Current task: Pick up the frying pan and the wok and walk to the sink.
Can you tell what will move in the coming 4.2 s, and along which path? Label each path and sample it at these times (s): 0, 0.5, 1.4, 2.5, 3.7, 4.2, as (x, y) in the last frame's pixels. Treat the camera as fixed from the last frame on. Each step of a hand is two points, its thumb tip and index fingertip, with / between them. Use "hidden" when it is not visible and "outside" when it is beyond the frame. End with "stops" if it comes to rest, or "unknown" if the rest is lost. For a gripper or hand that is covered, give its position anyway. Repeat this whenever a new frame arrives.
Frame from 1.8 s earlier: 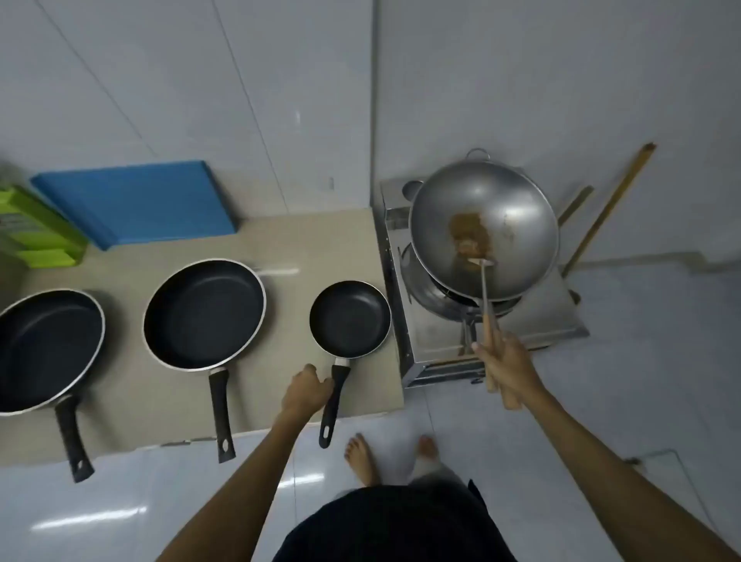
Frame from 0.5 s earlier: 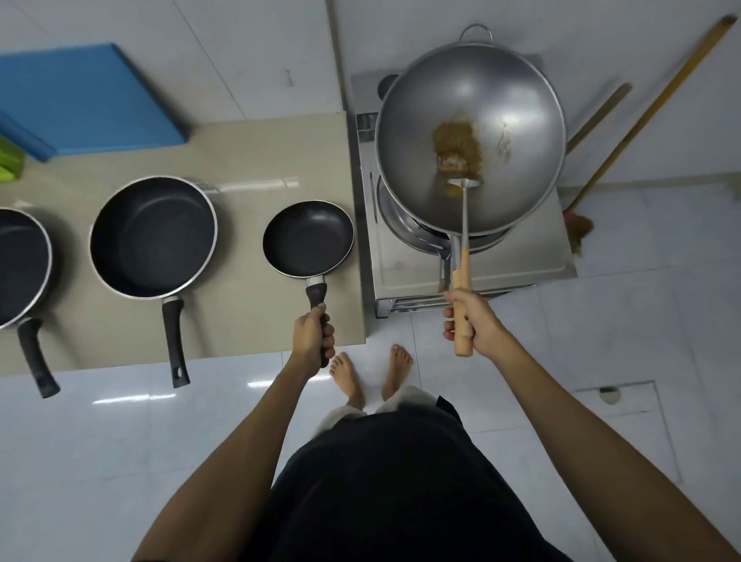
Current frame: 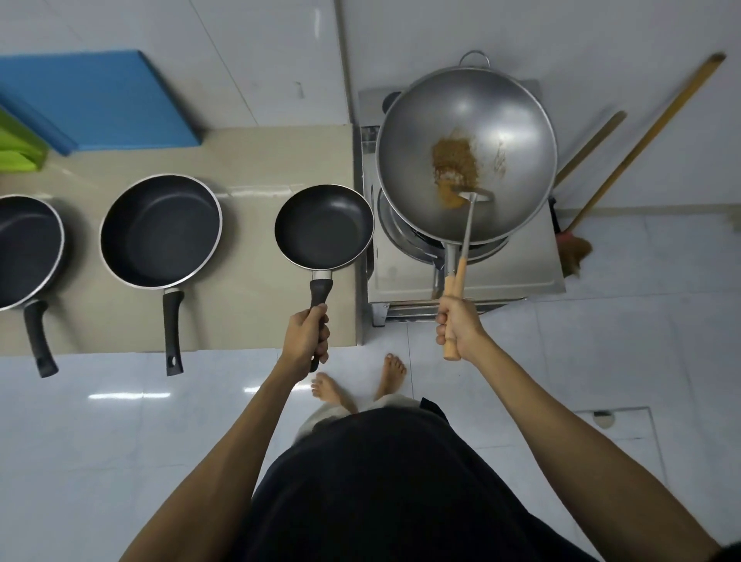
small black frying pan: (324, 228) (239, 228) outside outside outside outside
steel wok with spatula: (467, 156) (416, 157) outside outside outside outside
left hand: (323, 309)/(324, 325) (247, 317)/(250, 334) outside outside outside outside
right hand: (437, 311)/(442, 310) (426, 323)/(428, 321) (12, 395)/(2, 396) outside outside outside

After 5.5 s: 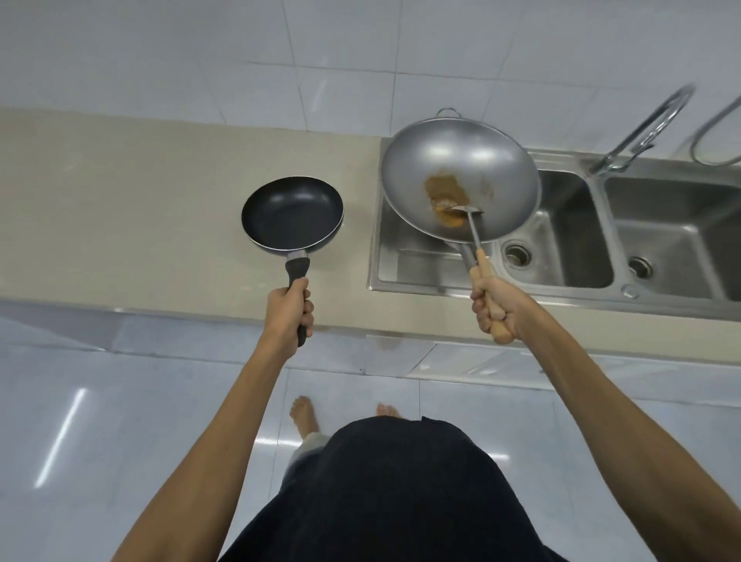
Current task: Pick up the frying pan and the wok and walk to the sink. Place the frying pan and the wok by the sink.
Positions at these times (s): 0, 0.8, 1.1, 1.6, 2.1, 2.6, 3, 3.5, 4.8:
small black frying pan: (292, 214) (219, 151) (215, 142) (217, 146) (222, 155) (225, 160) (222, 163) (220, 164) (254, 167)
steel wok with spatula: (461, 181) (457, 197) (458, 198) (461, 199) (460, 200) (462, 202) (462, 198) (461, 188) (429, 189)
left hand: (306, 284)/(306, 296) (245, 232)/(240, 241) (241, 225)/(236, 235) (240, 220)/(233, 228) (241, 229)/(237, 239) (241, 238)/(241, 248) (241, 244)/(240, 250) (240, 250)/(238, 253) (504, 230)/(494, 216)
right hand: (473, 299)/(471, 286) (417, 289)/(411, 291) (414, 283)/(410, 285) (404, 297)/(405, 299) (402, 299)/(404, 303) (405, 320)/(412, 319) (416, 317)/(427, 316) (421, 307)/(432, 306) (664, 349)/(670, 362)

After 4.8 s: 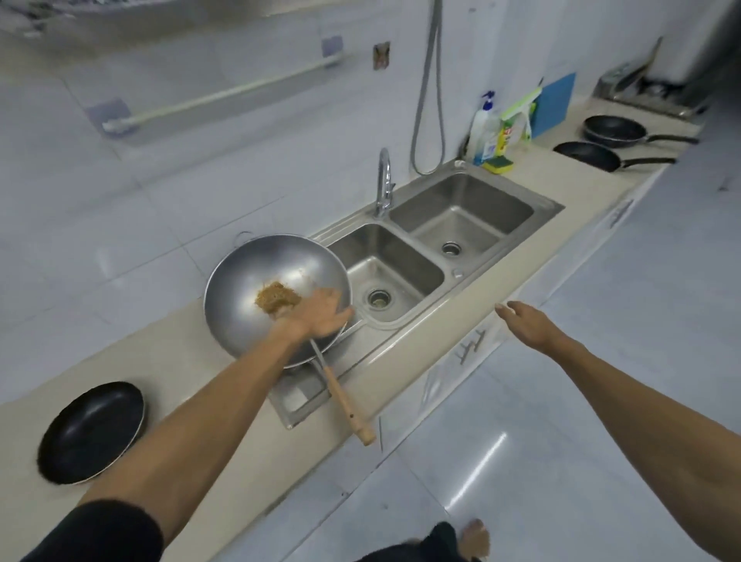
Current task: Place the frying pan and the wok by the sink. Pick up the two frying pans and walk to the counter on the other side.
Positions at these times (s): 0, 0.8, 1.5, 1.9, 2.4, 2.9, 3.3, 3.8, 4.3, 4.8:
left hand: (352, 308)/(339, 301) (585, 219)/(564, 212) (627, 159)/(610, 153) (659, 144)/(640, 142) (664, 132)/(637, 135) (650, 141)/(636, 149) (662, 151)/(657, 166) (664, 156)/(660, 158) (653, 159)/(656, 164) (656, 150)/(662, 155)
right hand: (497, 305)/(508, 307) (692, 235)/(691, 251) (726, 149)/(723, 170) outside (706, 117)/(706, 122) (684, 120)/(682, 121) (678, 128)/(674, 133) (672, 137)/(669, 142) (659, 137)/(662, 144) (663, 130)/(671, 137)

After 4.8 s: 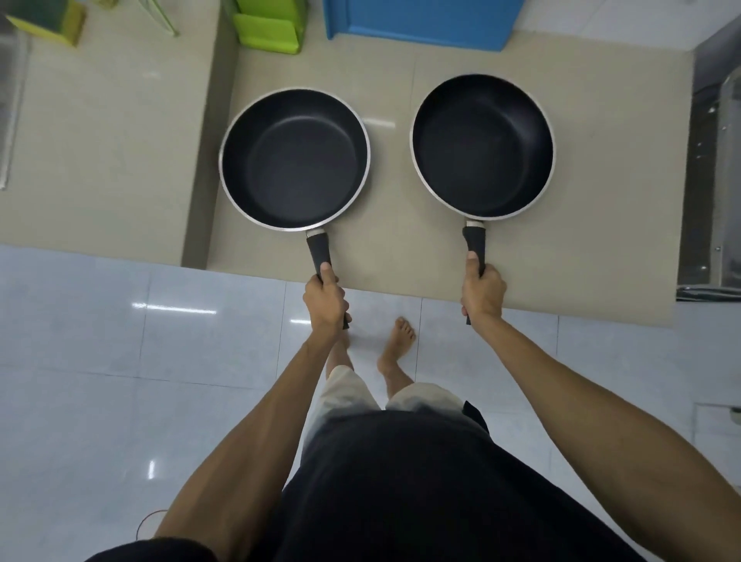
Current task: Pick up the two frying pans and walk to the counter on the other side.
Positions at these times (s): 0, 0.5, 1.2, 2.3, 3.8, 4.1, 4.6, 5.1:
large black frying pan: (295, 159) (257, 136) outside outside outside outside outside outside
medium black frying pan: (483, 147) (487, 128) (87, 80) outside outside outside outside outside
left hand: (321, 265)/(338, 283) (269, 261)/(288, 287) outside outside outside outside outside outside
right hand: (473, 253)/(466, 279) (509, 245)/(489, 271) (134, 238)/(165, 266) outside outside outside outside outside

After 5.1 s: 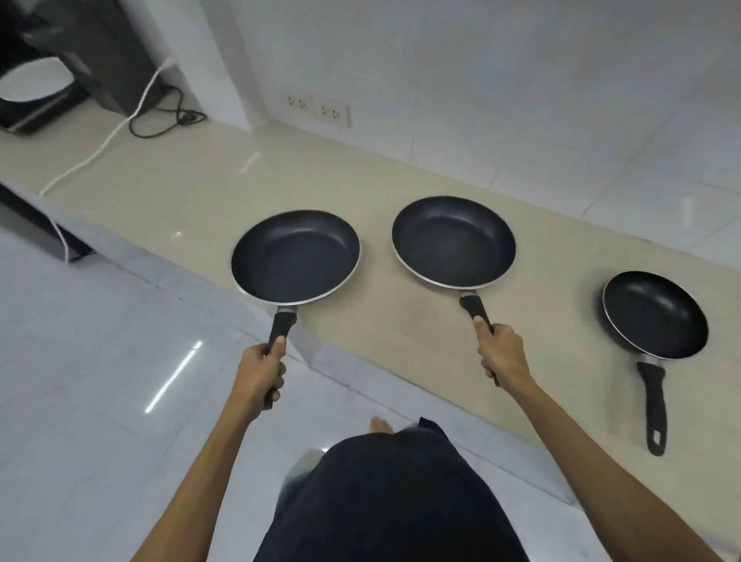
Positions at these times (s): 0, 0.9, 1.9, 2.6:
large black frying pan: (296, 257) (295, 162) (286, 157) (291, 168)
medium black frying pan: (454, 242) (438, 217) (429, 221) (427, 220)
left hand: (280, 336)/(284, 358) (259, 219)/(258, 238) (249, 213)/(246, 226) (254, 229)/(255, 245)
right hand: (480, 317)/(481, 345) (427, 291)/(419, 314) (399, 290)/(399, 315) (398, 291)/(399, 316)

